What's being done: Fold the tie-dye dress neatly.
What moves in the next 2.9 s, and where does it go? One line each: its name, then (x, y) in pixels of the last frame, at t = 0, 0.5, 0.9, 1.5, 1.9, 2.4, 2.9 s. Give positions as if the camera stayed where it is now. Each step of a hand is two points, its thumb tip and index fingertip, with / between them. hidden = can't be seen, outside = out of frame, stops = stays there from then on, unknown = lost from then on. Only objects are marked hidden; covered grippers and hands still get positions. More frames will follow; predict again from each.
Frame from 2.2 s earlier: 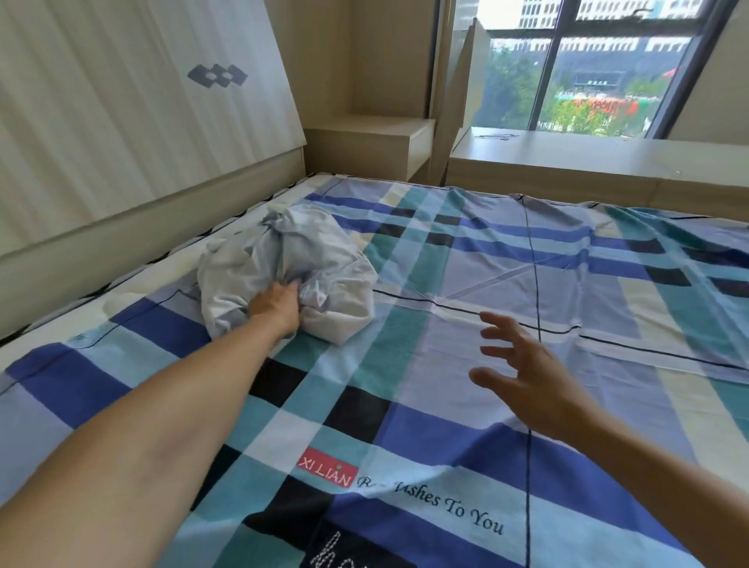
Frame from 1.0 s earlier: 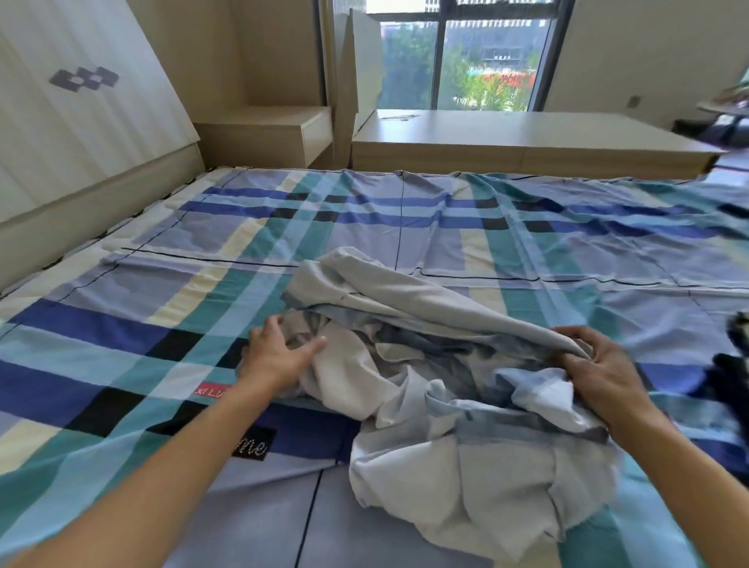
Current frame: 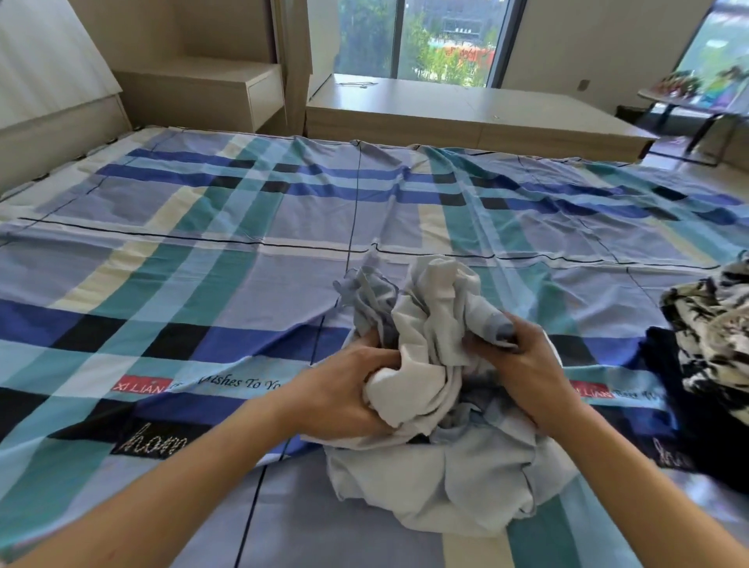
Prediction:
blue and white tie-dye dress: (439, 392) (460, 406) (462, 409) (458, 424) (450, 429) (435, 421) (420, 404)
left hand: (407, 422)/(415, 390) (432, 419)/(400, 442) (405, 398)/(396, 403) (431, 432)/(398, 432) (419, 456)/(389, 384) (333, 328)/(365, 341) (266, 269)/(359, 298)
right hand: (460, 334)/(460, 317) (544, 318)/(550, 258) (472, 400)/(455, 369) (503, 327)/(504, 321) (438, 411)/(463, 300) (467, 400)/(475, 326) (480, 379)/(510, 308)

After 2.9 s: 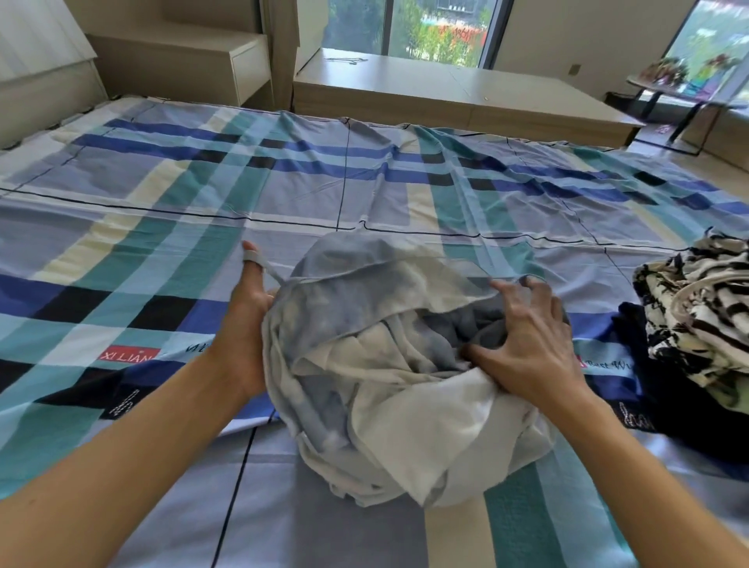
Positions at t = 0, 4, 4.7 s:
blue and white tie-dye dress: (404, 369) (403, 215) outside
left hand: (254, 237)/(346, 266) (162, 94)/(170, 61) unknown
right hand: (461, 348)/(492, 281) (625, 155)/(638, 124) outside

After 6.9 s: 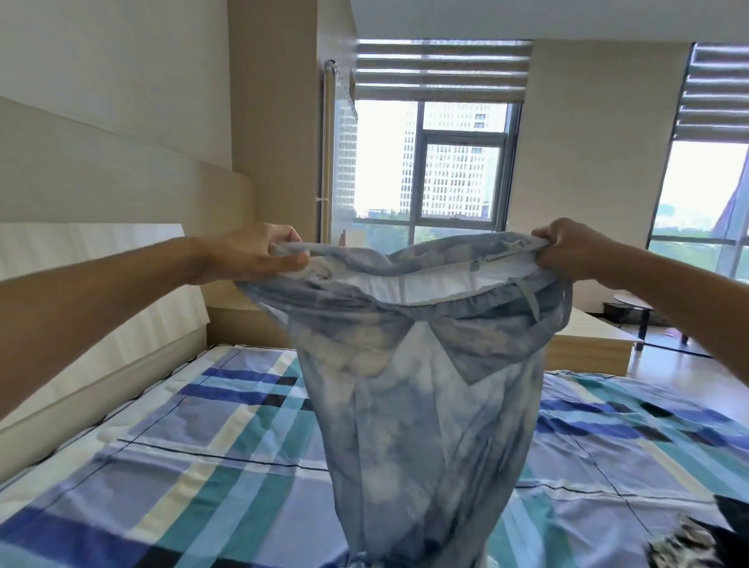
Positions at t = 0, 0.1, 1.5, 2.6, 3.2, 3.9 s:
blue and white tie-dye dress: (419, 386) (424, 400) (391, 220) (376, 423) (363, 425) (358, 308)
left hand: (314, 262)/(308, 265) (302, 319)/(297, 306) outside (305, 295)/(304, 295) (360, 276)/(359, 244) (315, 158)/(324, 141)
right hand: (539, 258)/(527, 265) (535, 269)/(521, 279) (545, 26)/(536, 15) (457, 297)/(461, 298) (397, 253)/(370, 253) (388, 165)/(386, 164)

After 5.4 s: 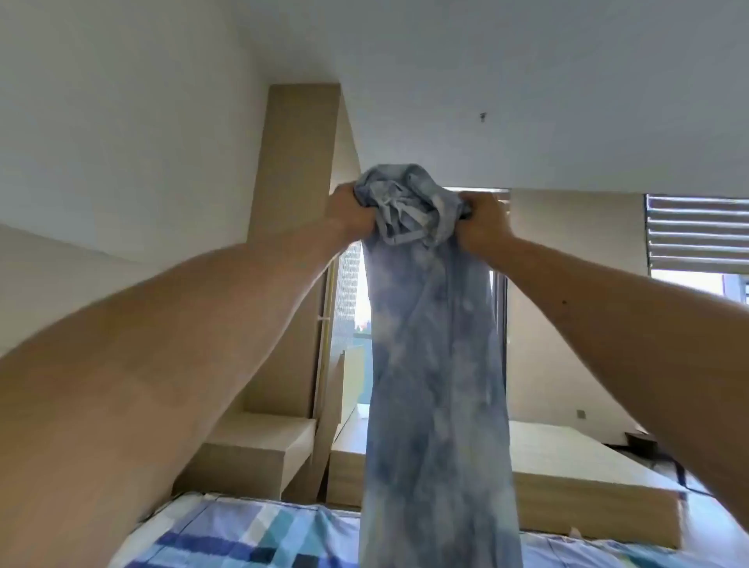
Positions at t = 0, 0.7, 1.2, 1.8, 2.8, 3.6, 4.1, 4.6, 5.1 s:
blue and white tie-dye dress: (435, 386) outside outside outside outside outside outside outside outside
right hand: (457, 226)/(448, 225) (504, 540)/(464, 514) unknown

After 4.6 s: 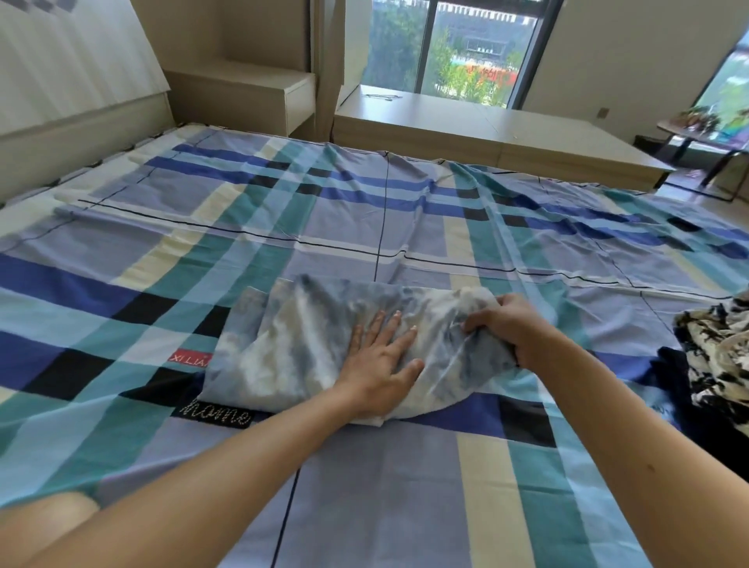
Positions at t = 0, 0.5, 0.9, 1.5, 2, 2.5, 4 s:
blue and white tie-dye dress: (357, 349) (294, 329) (278, 337) (303, 350) (300, 337) (281, 223) (350, 375)
left hand: (418, 355)/(415, 322) (233, 236)/(273, 285) (257, 291)/(219, 259) (305, 313)/(290, 287) (289, 318)/(266, 321) (235, 216)/(277, 239) (362, 364)/(315, 322)
right hand: (464, 332)/(466, 320) (250, 291)/(262, 268) (287, 283)/(283, 272) (311, 324)/(323, 281) (297, 306)/(333, 316) (311, 202)/(307, 206) (374, 365)/(407, 312)

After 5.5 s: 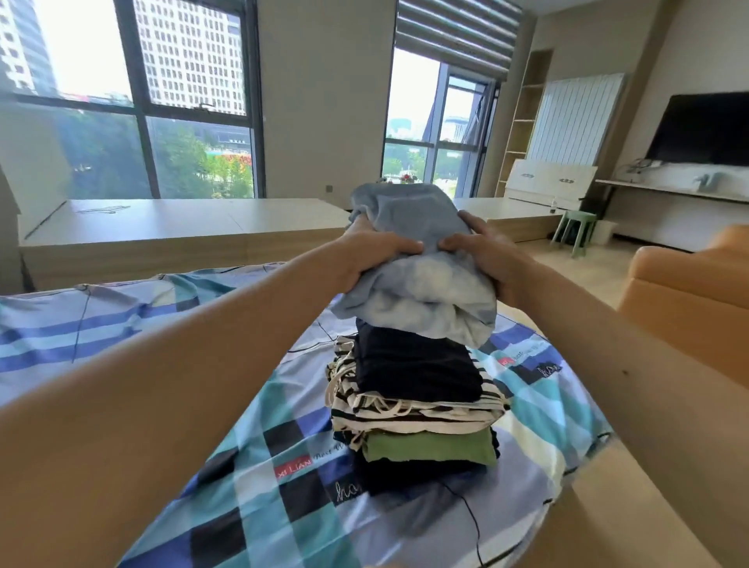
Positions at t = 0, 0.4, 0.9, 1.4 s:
blue and white tie-dye dress: (415, 263) (412, 345) (403, 353) (403, 353)
left hand: (428, 246)/(390, 221) (413, 338)/(365, 286) (434, 376)/(403, 304) (425, 360)/(397, 303)
right hand: (434, 245)/(448, 213) (434, 330)/(447, 301) (416, 320)/(424, 300) (403, 314)/(414, 295)

